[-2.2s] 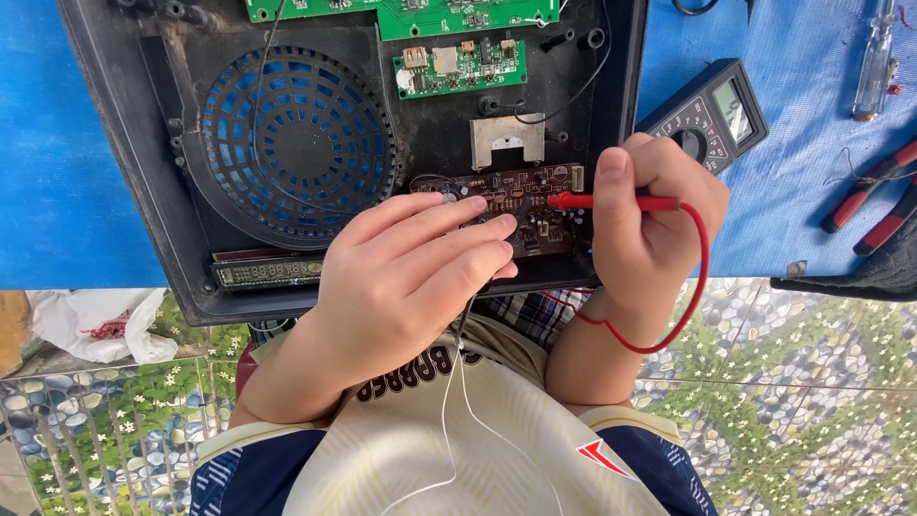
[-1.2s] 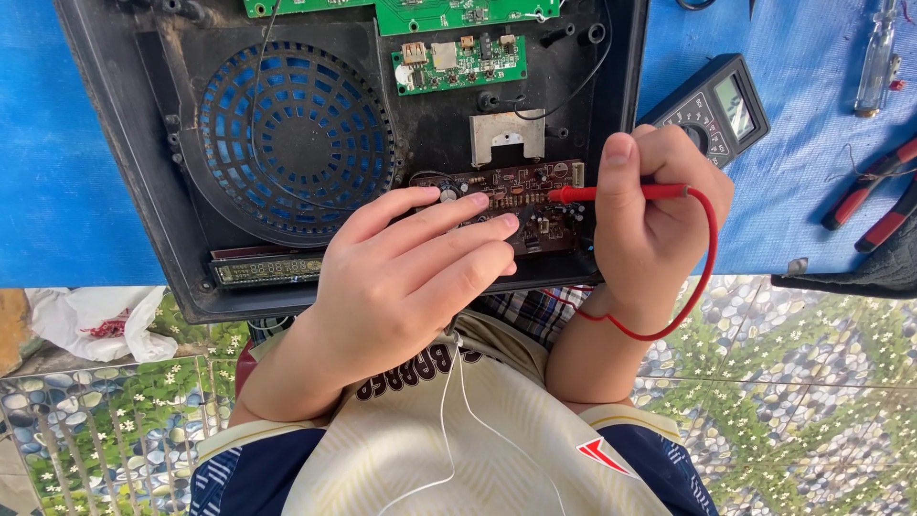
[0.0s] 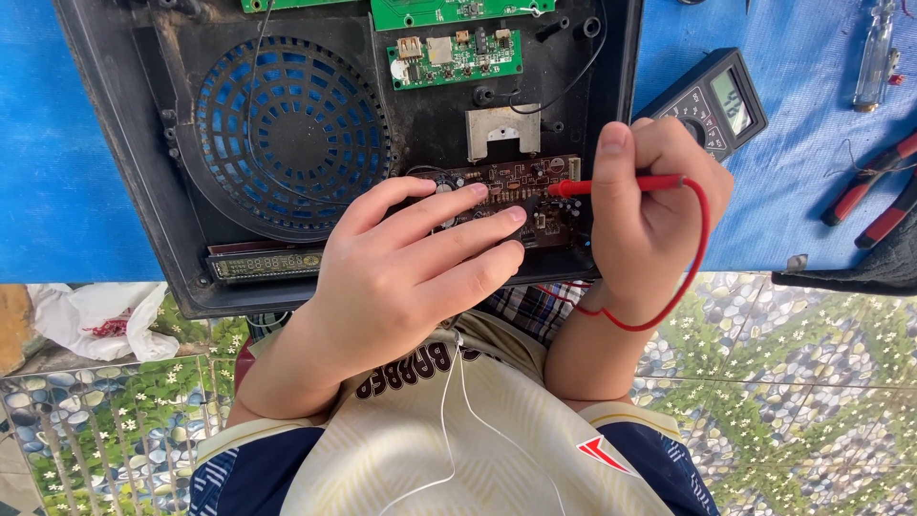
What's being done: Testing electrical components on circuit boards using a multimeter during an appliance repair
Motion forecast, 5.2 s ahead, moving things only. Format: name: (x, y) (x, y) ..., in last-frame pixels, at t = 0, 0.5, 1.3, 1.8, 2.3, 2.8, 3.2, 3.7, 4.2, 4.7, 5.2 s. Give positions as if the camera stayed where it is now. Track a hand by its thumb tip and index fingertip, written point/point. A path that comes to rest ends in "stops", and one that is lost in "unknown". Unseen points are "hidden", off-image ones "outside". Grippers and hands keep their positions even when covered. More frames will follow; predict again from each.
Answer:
left hand: (500, 245)/(510, 257) (501, 245)/(510, 253) (505, 248)/(519, 251) (509, 250)/(518, 249) (509, 250)/(516, 249) (509, 252)/(520, 244) stops

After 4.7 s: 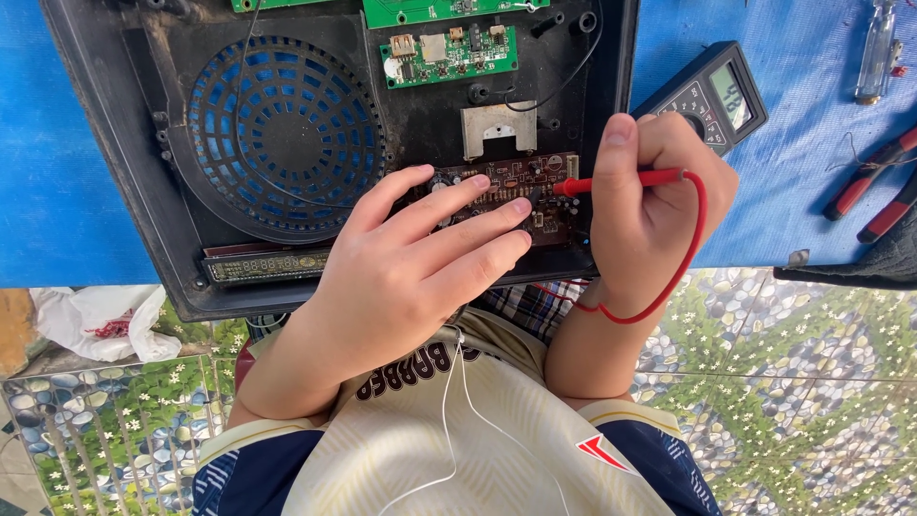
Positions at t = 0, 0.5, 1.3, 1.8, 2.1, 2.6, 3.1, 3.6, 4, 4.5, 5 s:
red multimeter probe: (613, 182) (615, 183) (613, 182) (614, 184) (616, 183) (617, 184) (620, 183) (619, 182) (618, 183) (628, 218) (583, 223)
black multimeter probe: hidden hidden hidden hidden hidden hidden hidden (501, 256) (501, 257) (475, 272) (475, 269)
left hand: (503, 250)/(518, 244) (507, 251)/(519, 241) (508, 251)/(516, 242) (505, 250)/(516, 240) (506, 250)/(515, 240) (507, 250)/(515, 241) (512, 250)/(526, 239) (514, 247)/(522, 239) (514, 249)/(522, 238) (496, 262)/(499, 256) (502, 262)/(495, 260)
right hand: (626, 115)/(632, 192) (631, 117)/(637, 191) (626, 117)/(633, 194) (626, 117)/(632, 193) (630, 117)/(636, 188) (633, 117)/(635, 193) (636, 116)/(635, 192) (638, 118)/(643, 192) (636, 114)/(638, 192) (637, 172)/(643, 217) (553, 185)/(596, 224)

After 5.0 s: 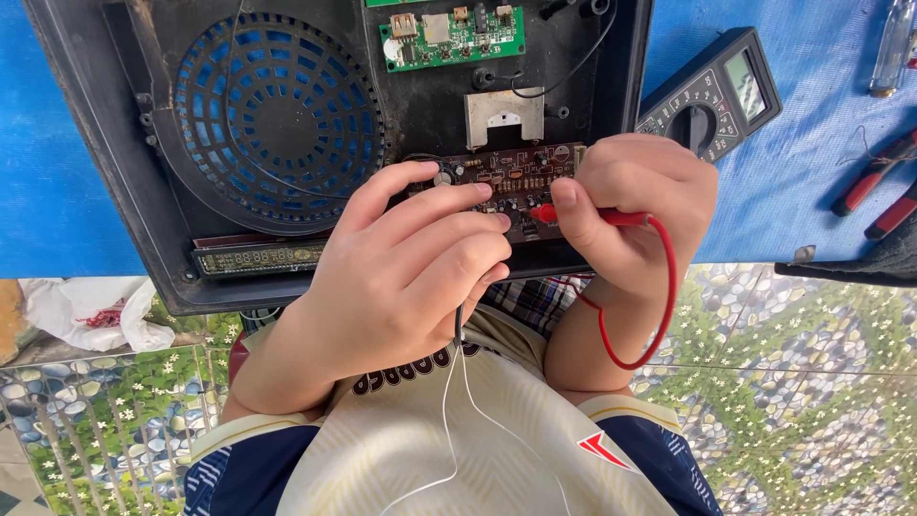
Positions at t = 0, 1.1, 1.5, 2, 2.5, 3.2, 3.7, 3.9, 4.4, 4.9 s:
right hand: (558, 175)/(601, 217) (571, 195)/(607, 224) (535, 196)/(575, 230) (540, 190)/(578, 226) (545, 187)/(585, 224) (542, 187)/(588, 225) (543, 188)/(590, 222) (541, 187)/(591, 222) (544, 187)/(589, 224) (554, 186)/(594, 219)

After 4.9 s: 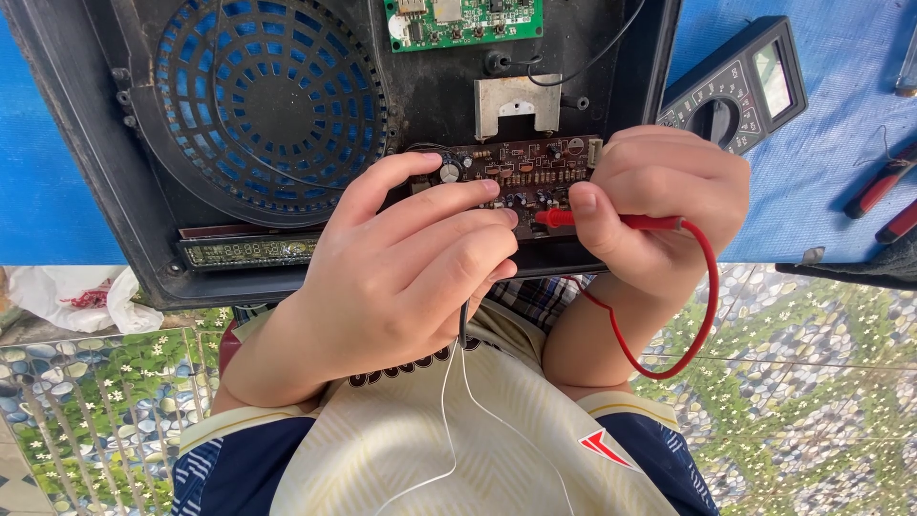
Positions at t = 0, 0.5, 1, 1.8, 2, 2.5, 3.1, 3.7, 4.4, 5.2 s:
red multimeter probe: (603, 219) (605, 216) (602, 215) (644, 196) (635, 196) (633, 199) (640, 195) stops
black multimeter probe: (477, 264) (477, 264) (478, 263) (535, 249) (545, 245) (559, 248) (569, 242) (573, 241) stops
left hand: (509, 251)/(501, 247) (510, 249)/(503, 247) (509, 252)/(500, 247) (534, 287)/(530, 285) (527, 268)/(532, 271) (554, 301)/(554, 299) (567, 304)/(556, 303) (566, 314)/(558, 311) stops
right hand: (572, 183)/(612, 219) (576, 176)/(616, 216) (570, 176)/(611, 213) (630, 130)/(642, 199) (618, 132)/(641, 200) (612, 134)/(644, 204) (611, 132)/(645, 205) (606, 131)/(649, 198) (603, 129)/(655, 197) (606, 127)/(656, 197)

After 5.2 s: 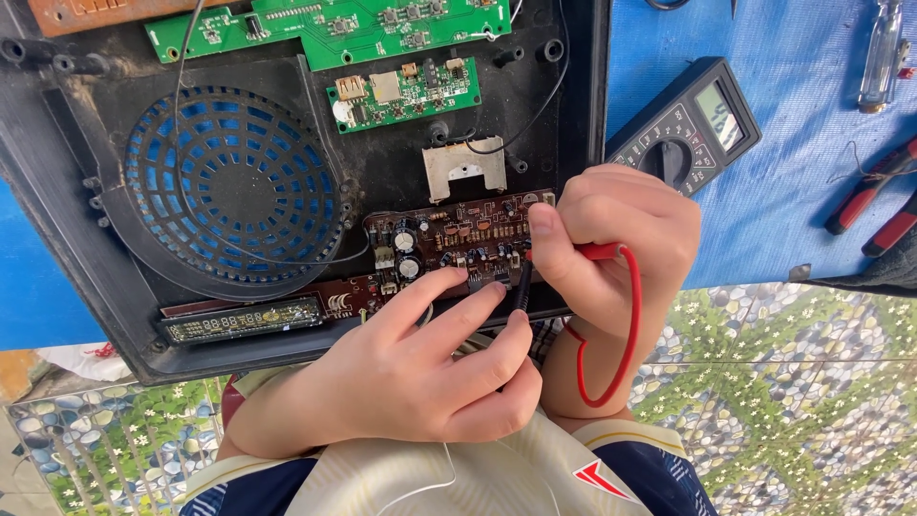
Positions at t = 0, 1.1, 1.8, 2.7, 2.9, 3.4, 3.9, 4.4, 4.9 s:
red multimeter probe: (575, 252) (587, 252) (412, 367) (387, 343) (383, 363) (384, 362) (378, 365) (359, 362) (367, 358)
black multimeter probe: (521, 297) (517, 288) (237, 367) (242, 344) (247, 328) (220, 357) (187, 347) (168, 378) (183, 390)
left hand: (523, 376)/(516, 372) (518, 356)/(516, 351) (271, 342)/(278, 316) (228, 345)/(259, 317) (222, 339)/(247, 315) (196, 363)/(224, 335) (143, 329)/(159, 318) (150, 359)/(168, 363) (196, 378)/(218, 409)
right hand: (534, 197)/(592, 258) (550, 199)/(601, 256) (382, 401)/(400, 355) (355, 349)/(375, 342) (341, 372)/(382, 362) (347, 378)/(367, 361) (354, 367)/(345, 363) (363, 358)/(368, 370) (349, 348)/(383, 364)

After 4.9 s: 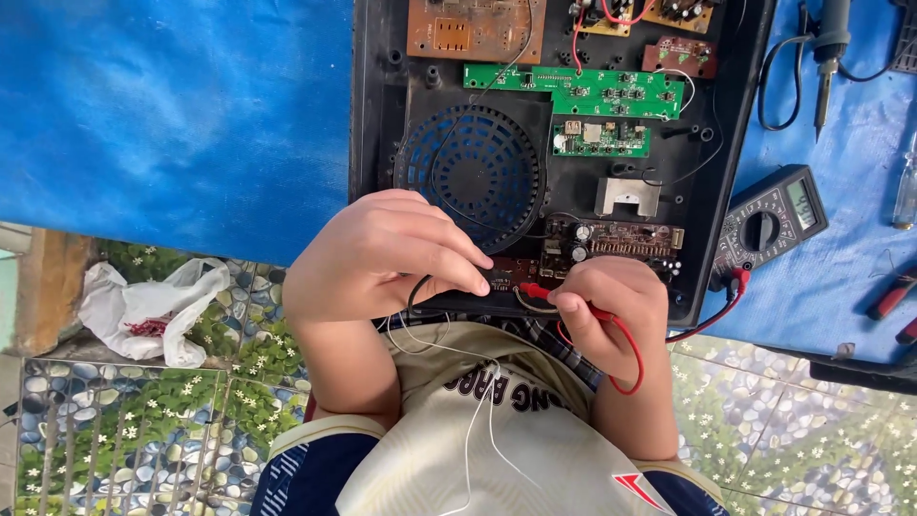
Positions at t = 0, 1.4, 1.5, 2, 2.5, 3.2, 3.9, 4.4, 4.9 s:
red multimeter probe: (563, 302) (569, 303) (568, 305) (565, 304) (562, 301) (542, 319) (536, 314) (693, 206) (687, 32)
black multimeter probe: (461, 280) (453, 288) (471, 286) (474, 280) (474, 278) (464, 264) (449, 256) (467, 214) outside
left hand: (471, 274)/(484, 298) (452, 269)/(474, 295) (456, 261)/(501, 294) (462, 258)/(505, 283) (451, 258)/(506, 279) (462, 247)/(464, 253) (449, 233)/(455, 230) (453, 192)/(460, 183) (611, 15)/outside
right hand: (565, 285)/(562, 316) (578, 289)/(566, 310) (572, 288)/(566, 313) (564, 286)/(572, 314) (563, 286)/(568, 315) (537, 334)/(532, 322) (544, 323)/(535, 322) (697, 248)/(704, 214) (709, 23)/(675, 36)

